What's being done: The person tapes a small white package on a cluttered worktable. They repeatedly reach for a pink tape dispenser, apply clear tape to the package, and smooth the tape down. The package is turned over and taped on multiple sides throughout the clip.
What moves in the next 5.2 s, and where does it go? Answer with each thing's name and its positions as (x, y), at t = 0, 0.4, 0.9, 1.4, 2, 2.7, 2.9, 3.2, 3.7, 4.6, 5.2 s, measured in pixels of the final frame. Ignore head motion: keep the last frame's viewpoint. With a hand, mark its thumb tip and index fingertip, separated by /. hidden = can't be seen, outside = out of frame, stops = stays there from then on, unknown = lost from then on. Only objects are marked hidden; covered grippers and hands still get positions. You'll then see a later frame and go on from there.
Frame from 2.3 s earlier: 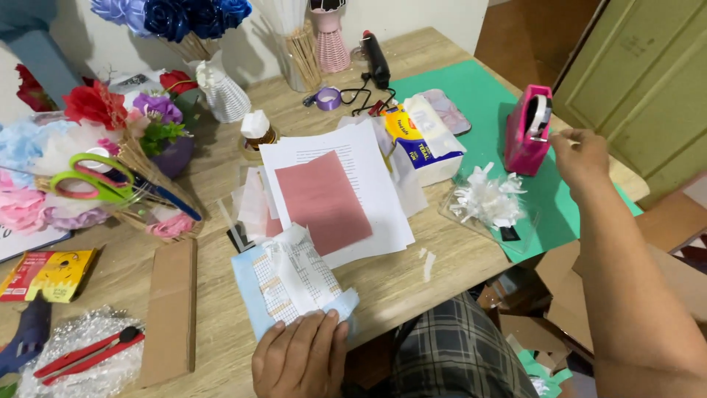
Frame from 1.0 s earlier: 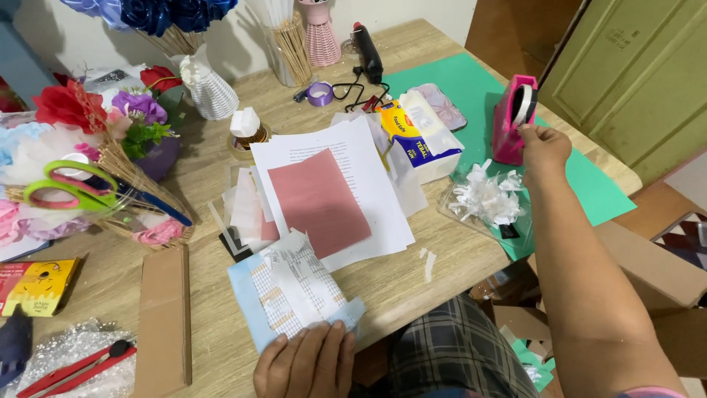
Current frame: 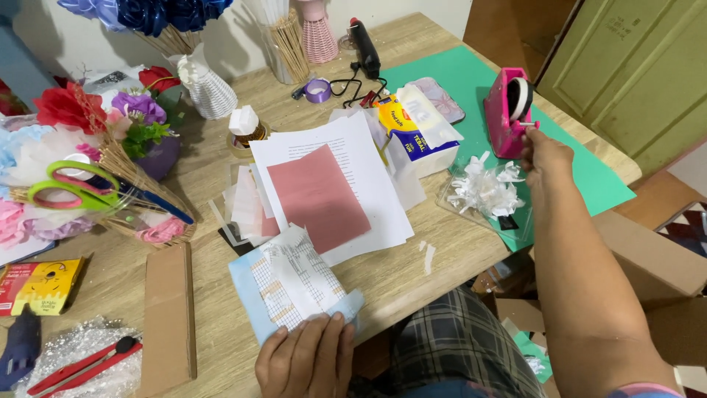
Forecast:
white and light blue wrapped package: (292, 286) (294, 288) (289, 294) (289, 295) (287, 298) (291, 300) (292, 301) (291, 302) (291, 303) (289, 306) (288, 327)
left hand: (348, 323)/(339, 317) (355, 326)/(343, 320) (351, 332)/(342, 319) (361, 330)/(347, 320) (360, 318)/(345, 326) (349, 331)/(349, 352) (352, 334)/(351, 350) (351, 336)/(349, 353) (354, 340)/(349, 362) (350, 349)/(342, 358) (354, 376)/(346, 370)
right hand: (529, 127)/(530, 134) (531, 134)/(532, 139) (411, 267)/(405, 264) (371, 320)/(370, 296) (355, 306)/(343, 296) (373, 310)/(367, 319) (367, 319)/(364, 319) (361, 326)/(360, 326) (350, 323)/(350, 291) (358, 312)/(343, 338) (382, 290)/(363, 273)

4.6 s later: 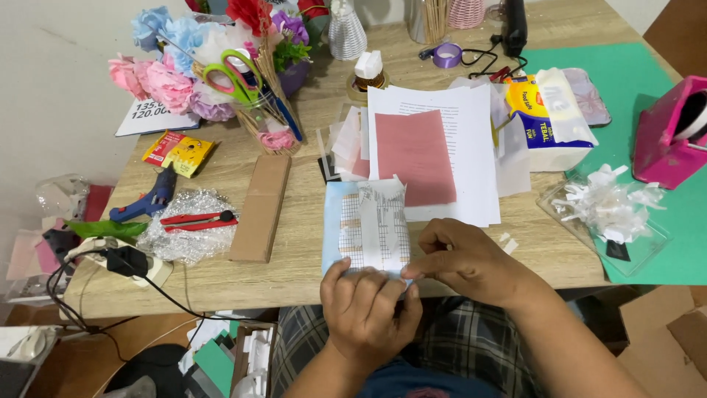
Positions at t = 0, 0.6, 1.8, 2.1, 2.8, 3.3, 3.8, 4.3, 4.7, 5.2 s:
white and light blue wrapped package: (367, 229) (363, 242) (401, 242) (384, 250) (355, 235) (373, 225) (360, 250) (367, 241) (348, 237) (354, 230)
left hand: (409, 284)/(399, 288) (406, 306)/(400, 299) (364, 330)/(349, 256) (352, 295)/(304, 238) (308, 273)/(312, 240) (356, 278)/(343, 244) (377, 284)/(330, 265) (388, 272)/(418, 251) (376, 268)/(392, 235) (366, 257)/(388, 223)
right hand: (421, 263)/(404, 275) (454, 251)/(440, 230) (421, 287)/(443, 246) (416, 281)/(379, 278) (431, 275)/(441, 247) (433, 258)/(431, 243) (433, 255)/(422, 249) (432, 255)/(427, 248) (472, 245)/(474, 231) outside

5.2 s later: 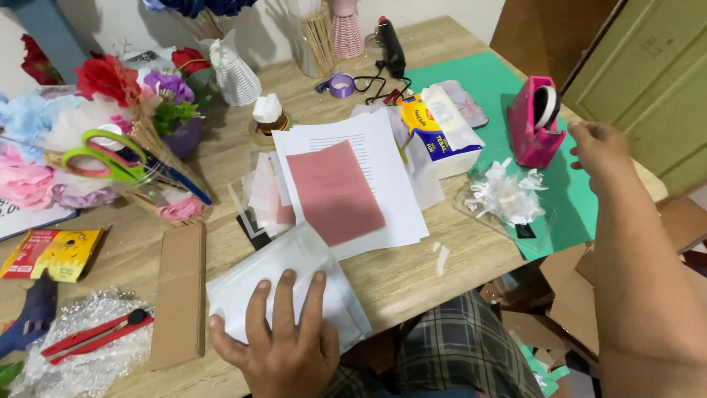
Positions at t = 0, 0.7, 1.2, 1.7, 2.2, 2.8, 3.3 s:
white and light blue wrapped package: (287, 294) (284, 287) (283, 287) (284, 292) (279, 299) (283, 310) (286, 312)
pink tape dispenser: (535, 123) (526, 115) (527, 115) (529, 122) (517, 137) stops
left hand: (308, 318)/(320, 276) (299, 317)/(316, 275) (299, 316)/(316, 276) (310, 320)/(321, 278) (310, 327)/(320, 285) (337, 332)/(338, 311) (339, 341)/(344, 319)
right hand: (572, 122)/(573, 129) (560, 121)/(558, 125) (550, 135)/(550, 136) (555, 142)/(560, 143) (587, 110)/(587, 114) (378, 310)/(388, 258) (364, 296)/(378, 277)

